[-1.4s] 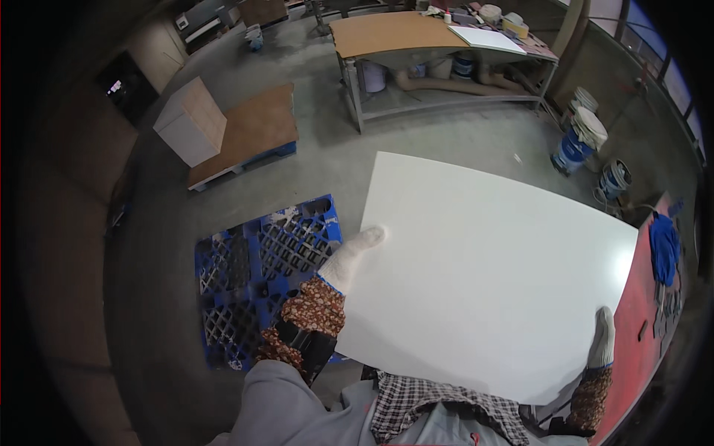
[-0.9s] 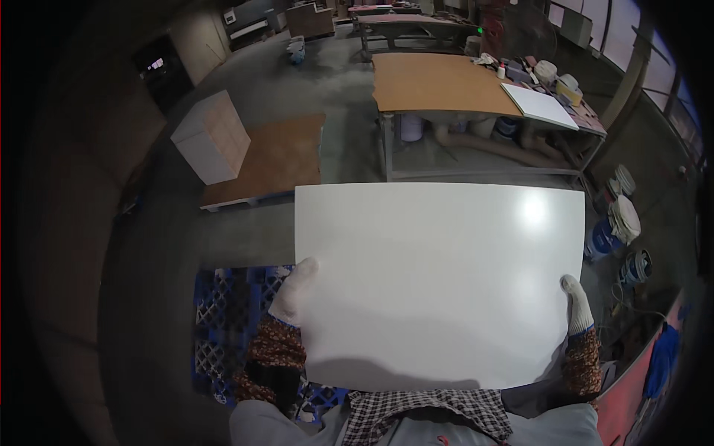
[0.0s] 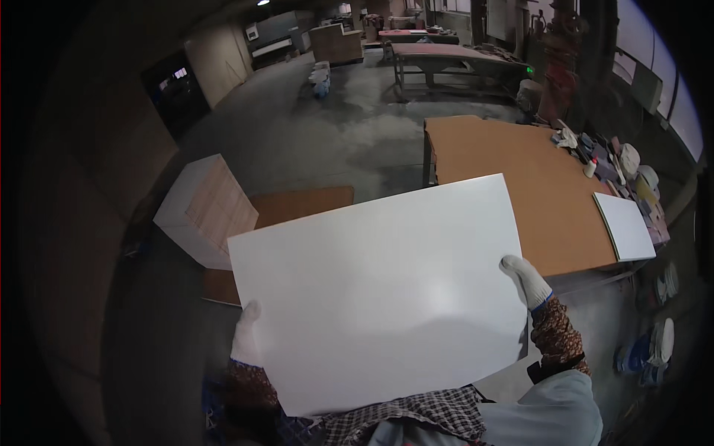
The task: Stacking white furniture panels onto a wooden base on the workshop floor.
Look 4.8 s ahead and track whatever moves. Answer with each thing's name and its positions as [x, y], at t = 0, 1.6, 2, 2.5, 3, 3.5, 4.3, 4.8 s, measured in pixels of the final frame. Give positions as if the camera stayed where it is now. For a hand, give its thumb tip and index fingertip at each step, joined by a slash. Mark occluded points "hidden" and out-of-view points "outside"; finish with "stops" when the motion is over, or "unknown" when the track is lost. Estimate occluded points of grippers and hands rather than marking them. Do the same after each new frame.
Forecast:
stack of white furniture panels: [382, 295] [422, 151] [439, 143] [447, 146] [453, 165] [452, 169] [455, 180] [458, 177]
left hand: [256, 302]/[282, 291] [391, 147]/[395, 155] [436, 137]/[436, 145] [448, 149]/[445, 160] [481, 173]/[479, 182] [479, 179]/[481, 187] [491, 192]/[496, 199] [450, 174]/[462, 182]
right hand: [507, 257]/[497, 263] [456, 175]/[455, 183] [448, 162]/[447, 172] [436, 161]/[435, 167] [431, 166]/[426, 175] [427, 160]/[418, 172] [431, 159]/[419, 172] [402, 152]/[399, 162]

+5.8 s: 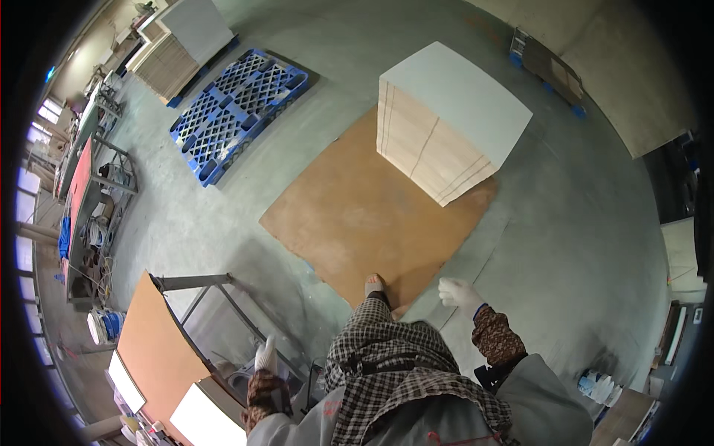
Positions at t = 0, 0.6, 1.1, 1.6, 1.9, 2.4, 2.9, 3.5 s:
left hand: [274, 335]/[276, 331] [385, 159]/[362, 153] [400, 92]/[376, 87] [408, 93]/[396, 94] [409, 90]/[396, 91] [416, 87]/[395, 99] stops
right hand: [444, 285]/[440, 288] [514, 179]/[507, 191] [520, 161]/[509, 173] [535, 169]/[520, 181] [539, 178]/[522, 189] [536, 169]/[521, 183] [540, 171]/[523, 185] [536, 163]/[518, 176]

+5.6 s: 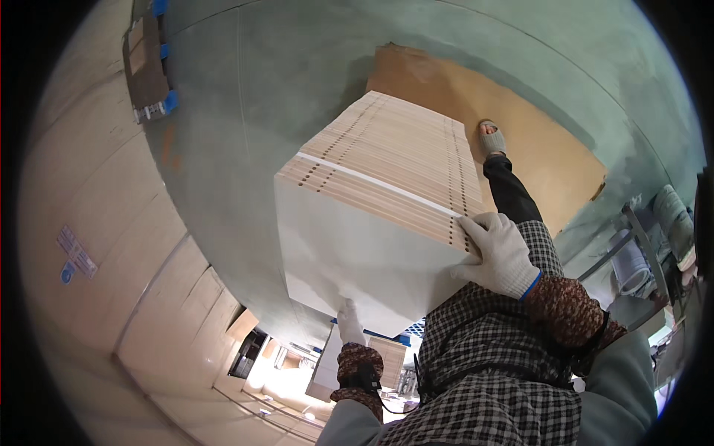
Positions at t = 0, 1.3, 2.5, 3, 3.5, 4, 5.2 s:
stack of white furniture panels: [368, 256] [386, 259] [392, 259] [419, 285] [428, 298] [419, 305] [444, 291]
left hand: [347, 300]/[349, 307] [323, 312]/[333, 303] [312, 298]/[327, 278] [329, 327]/[341, 308] [318, 319]/[336, 292] [334, 331]/[345, 307] [351, 329]/[359, 313]
right hand: [458, 272]/[467, 220] [462, 299]/[487, 255] [462, 265]/[474, 246] [492, 280]/[509, 265] [541, 302]/[539, 285] [520, 294]/[524, 278] [493, 316]/[521, 292]

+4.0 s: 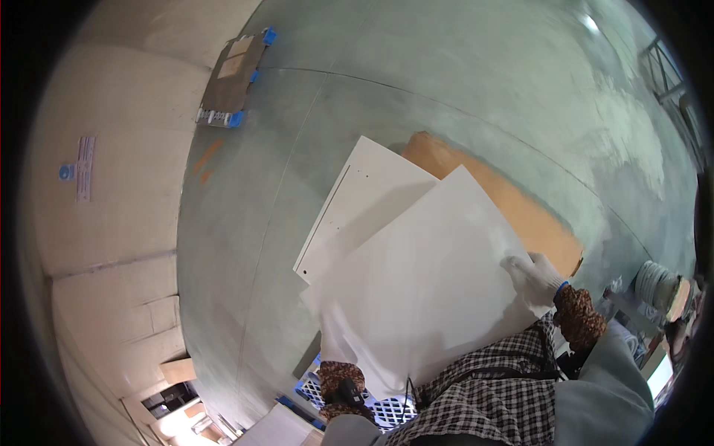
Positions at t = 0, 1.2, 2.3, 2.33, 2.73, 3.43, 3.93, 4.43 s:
stack of white furniture panels: [422, 284] [441, 295] [438, 275] [441, 275] [435, 243] [408, 216] [411, 209] [382, 235]
left hand: [323, 313]/[339, 301] [331, 340]/[340, 338] [392, 353]/[410, 334] [397, 349]/[416, 334] [432, 334]/[439, 319] [446, 302]/[454, 279] [467, 281]/[469, 263] [462, 287]/[456, 281]
right hand: [514, 260]/[514, 265] [494, 272]/[514, 274] [473, 183]/[481, 179] [469, 177]/[476, 172] [409, 151]/[421, 145] [355, 112]/[372, 112] [334, 126]/[341, 132] [294, 187]/[307, 188]

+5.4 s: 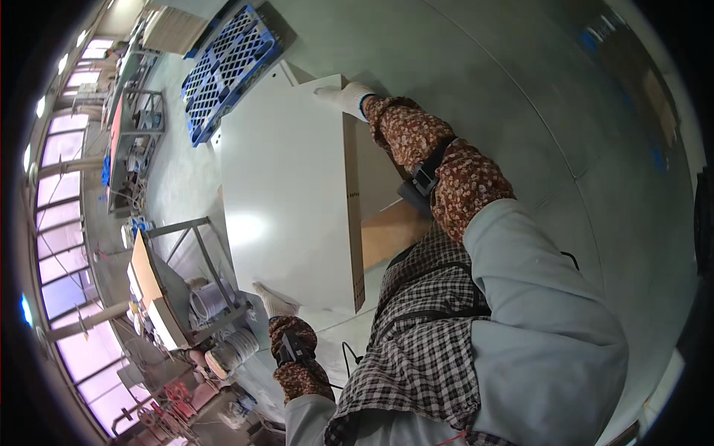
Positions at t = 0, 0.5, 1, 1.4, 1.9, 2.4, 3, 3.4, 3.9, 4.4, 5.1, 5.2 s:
stack of white furniture panels: [290, 198] [307, 219] [304, 235] [301, 248] [307, 248] [305, 251] [311, 256] [309, 267] [308, 271] [296, 245] [314, 266] [316, 266]
left hand: [252, 284]/[271, 272] [282, 303]/[301, 292] [300, 334]/[317, 320] [302, 344]/[318, 330] [327, 341]/[344, 324] [320, 343]/[336, 324] [308, 352]/[317, 343] [314, 366]/[330, 351] [311, 369]/[333, 353] unknown
right hand: [316, 93]/[344, 94] [316, 94]/[348, 92] [298, 127]/[331, 114] [296, 140]/[326, 113] [303, 136]/[327, 121] [314, 143]/[331, 135] [354, 180]/[370, 154] [355, 189]/[370, 163] stops

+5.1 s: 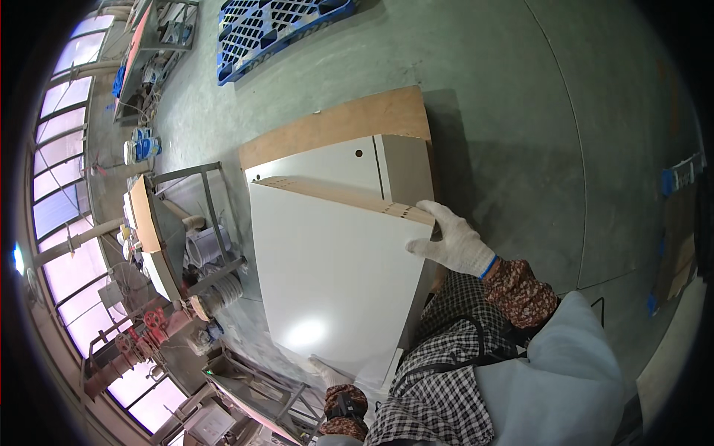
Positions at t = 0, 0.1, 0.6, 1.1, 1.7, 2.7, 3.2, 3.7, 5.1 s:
stack of white furniture panels: [335, 277] [337, 277] [338, 278] [352, 288] [372, 320] [285, 368] [229, 349] [191, 315] [170, 263]
left hand: [309, 358]/[326, 342] [309, 358]/[326, 342] [308, 357]/[326, 343] [309, 353]/[328, 335] [324, 362]/[342, 346] [284, 396]/[296, 386] [231, 372]/[241, 365] [191, 333]/[199, 328] [163, 291]/[171, 286]
right hand: [410, 248]/[423, 206] [410, 247]/[423, 205] [396, 222]/[411, 194] [432, 243]/[449, 219] [435, 258]/[444, 253] [278, 334]/[290, 335] [214, 323]/[224, 319] [183, 298]/[192, 295] [168, 274]/[174, 265]

